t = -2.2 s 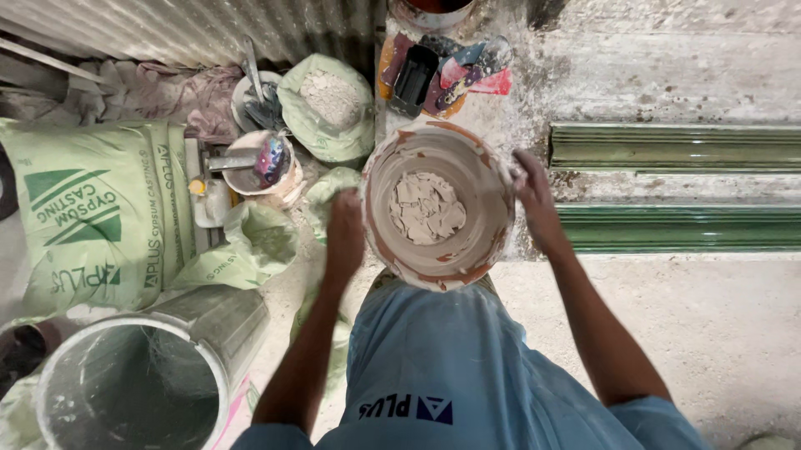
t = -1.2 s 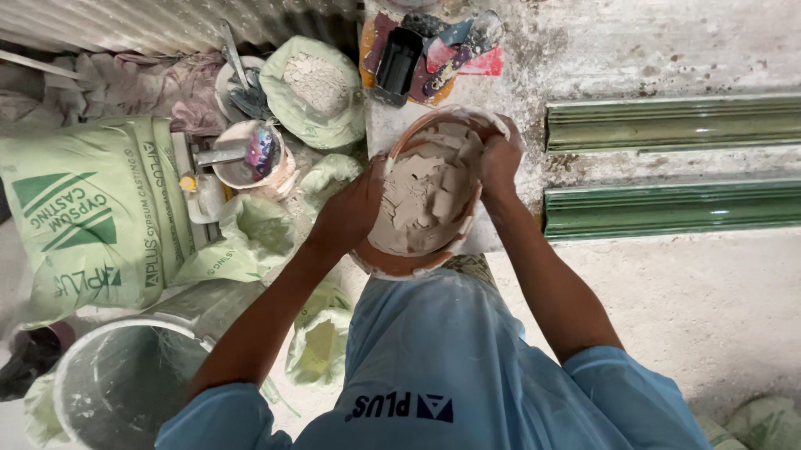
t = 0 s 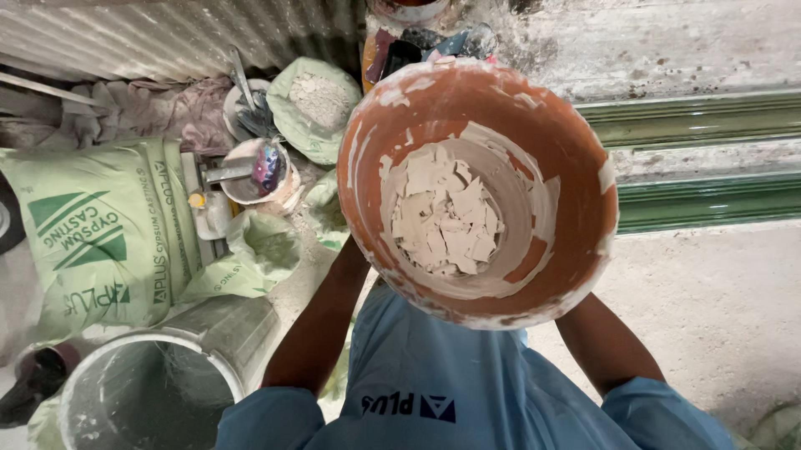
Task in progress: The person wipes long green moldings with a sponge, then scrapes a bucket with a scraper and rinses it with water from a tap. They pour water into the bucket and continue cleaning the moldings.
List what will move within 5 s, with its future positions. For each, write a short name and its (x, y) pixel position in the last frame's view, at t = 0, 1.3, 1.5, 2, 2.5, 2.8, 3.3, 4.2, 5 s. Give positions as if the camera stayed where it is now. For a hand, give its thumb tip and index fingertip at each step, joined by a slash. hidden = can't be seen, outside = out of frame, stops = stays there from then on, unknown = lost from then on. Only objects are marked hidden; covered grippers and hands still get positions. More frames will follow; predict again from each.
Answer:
orange plastic bucket: (476, 196) (440, 139) (485, 194) (418, 164) (307, 239) (296, 224) (278, 196) (367, 150) (474, 144)
left hand: (419, 186)/(418, 159) (392, 170)/(386, 155) (405, 196)/(404, 174) (367, 164)/(377, 153) (254, 260)/(278, 236) (242, 272)/(259, 252) (240, 244)/(220, 223) (261, 159)/(274, 140) (413, 135)/(404, 114)
right hand: (505, 203)/(488, 209) (499, 140)/(495, 133) (534, 183)/(526, 170) (456, 146)/(459, 119) (356, 168)/(345, 169) (328, 185)/(319, 207) (336, 147)/(330, 176) (476, 77)/(447, 73) (535, 140)/(526, 98)

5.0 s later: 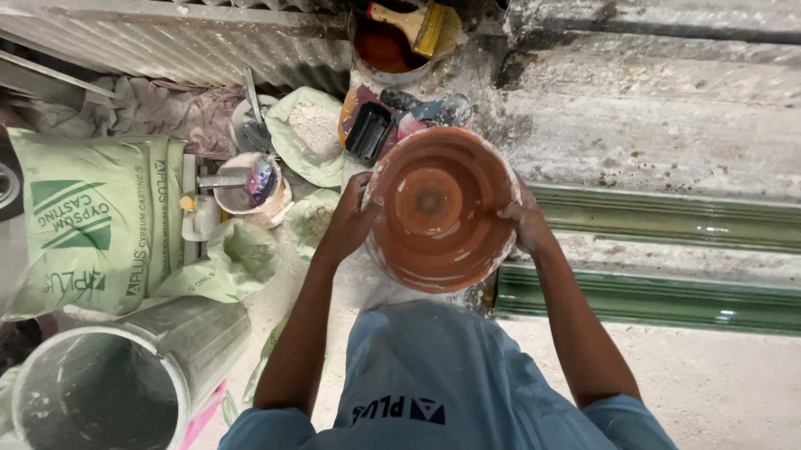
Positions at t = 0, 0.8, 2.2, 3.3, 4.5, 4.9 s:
orange plastic bucket: (441, 209) (455, 247) (416, 220) (389, 220) (227, 217) (385, 112)
purple patterned scraper: (432, 115) (442, 120) (449, 201) (429, 205) hidden (383, 205)
left hand: (377, 195)/(375, 172) (427, 109)/(429, 107) (455, 217)/(447, 203) (428, 221)/(423, 221) (285, 225)/(279, 210) (381, 233)/(372, 201)
right hand: (503, 213)/(503, 169) (519, 235)/(511, 200) (474, 219)/(462, 178) (420, 207)/(398, 171) (307, 286)/(285, 296) (471, 139)/(484, 104)

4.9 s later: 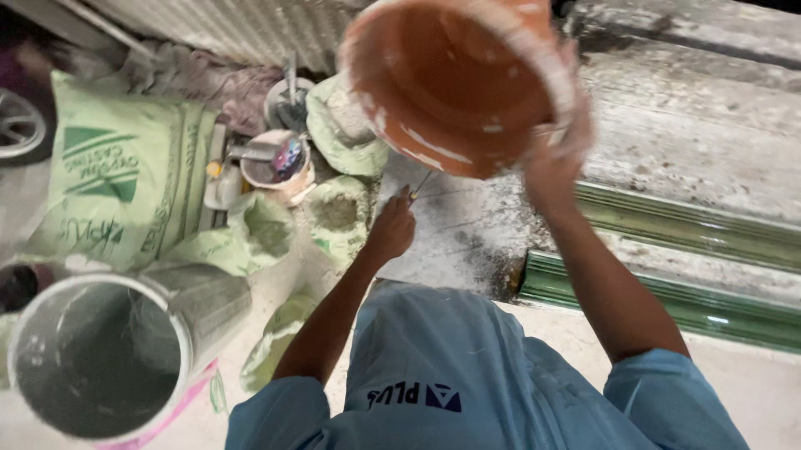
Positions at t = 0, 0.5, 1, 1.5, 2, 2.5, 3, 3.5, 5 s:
orange plastic bucket: (457, 81) (528, 207) (463, 221) (460, 220) (463, 206) (464, 185) (464, 184) (450, 180) (461, 194)
wide yellow paintbrush: (489, 24) (489, 24) (485, 24) (467, 12) outside (462, 173) (446, 198) (417, 219) (428, 225)
purple patterned scraper: (421, 185) (473, 125) stops
left hand: (415, 212)/(411, 179) (480, 123)/(482, 107) outside/(485, 4) (474, 17)/(465, 9) outside (472, 164)/(474, 145) (468, 187)/(464, 185) (426, 208)/(431, 202) (442, 234)/(445, 221)
right hand: (533, 116)/(553, 81) (590, 221)/(597, 196) (528, 208)/(529, 184) (522, 204)/(524, 183) (522, 202)/(521, 184) (509, 229)/(507, 224) (483, 245)/(513, 206) (464, 238)/(502, 204) (482, 261)/(518, 216)

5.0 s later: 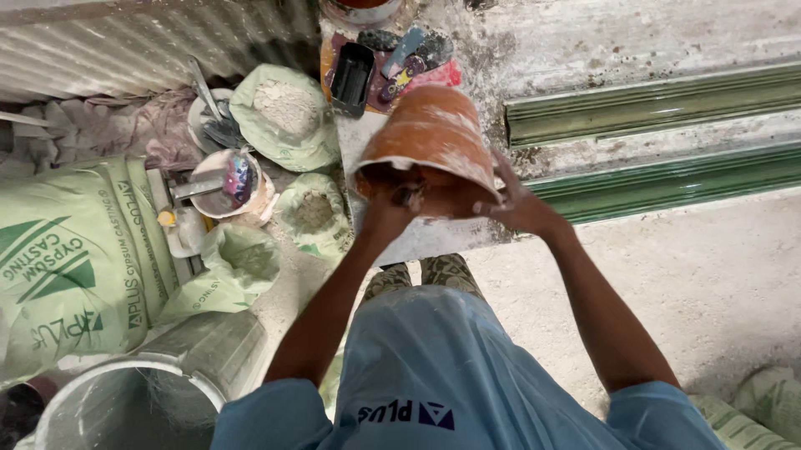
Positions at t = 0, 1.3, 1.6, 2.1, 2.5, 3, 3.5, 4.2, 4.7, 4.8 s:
orange plastic bucket: (428, 150) (408, 154) (398, 153) (408, 162) (406, 157) (409, 162) (409, 164) (410, 199) stops
wide yellow paintbrush: (407, 194) (408, 195) (411, 180) (403, 207) (404, 207) (399, 188) (375, 205) (423, 187) (423, 209) (422, 186)
left hand: (423, 197)/(422, 183) (407, 203)/(409, 183) (427, 183)/(427, 166) (408, 206)/(406, 190) (416, 208)/(413, 195) (427, 196)/(425, 193) (389, 203)/(387, 192) (429, 186)/(431, 170) (423, 198)/(427, 191) (421, 185)/(419, 175)
right hand: (473, 210)/(491, 152) (459, 204)/(474, 145) (441, 211)/(462, 159) (440, 217)/(439, 211) (450, 227)/(467, 174) (441, 223)/(469, 179) (435, 222)/(435, 208) (464, 176)/(474, 142) (440, 149)/(427, 125) (429, 146)/(414, 124)

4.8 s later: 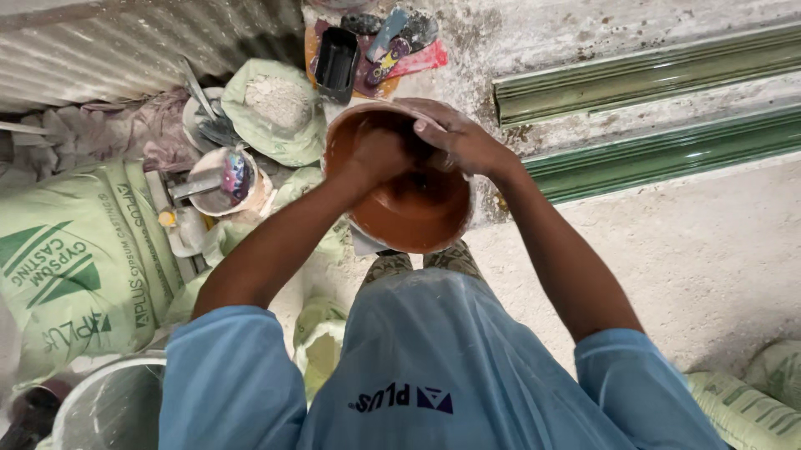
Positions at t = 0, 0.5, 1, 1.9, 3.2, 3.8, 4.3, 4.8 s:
orange plastic bucket: (398, 177) (392, 176) (382, 179) (380, 173) (497, 229) (657, 284) outside outside
wide yellow paintbrush: (413, 165) (408, 186) (389, 185) (419, 189) outside outside hidden hidden
left hand: (416, 168)/(414, 158) (430, 172)/(436, 161) (431, 167)/(432, 153) (413, 182)/(413, 172) outside (637, 171)/(637, 165) outside outside
right hand: (419, 125)/(404, 105) (383, 129)/(367, 107) (374, 134)/(361, 110) (375, 112)/(367, 93) (546, 260)/(541, 254) (682, 343)/(679, 327) outside outside

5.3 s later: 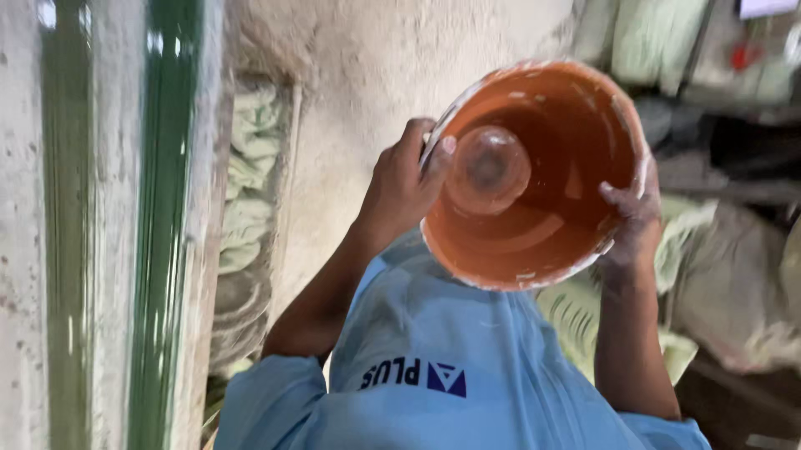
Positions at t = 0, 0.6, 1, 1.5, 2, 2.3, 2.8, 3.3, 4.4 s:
orange plastic bucket: (534, 175) outside outside outside outside outside outside outside outside
left hand: (445, 144)/(433, 135) outside outside outside outside outside unknown
right hand: (600, 195)/(622, 129) outside outside outside outside outside outside outside outside

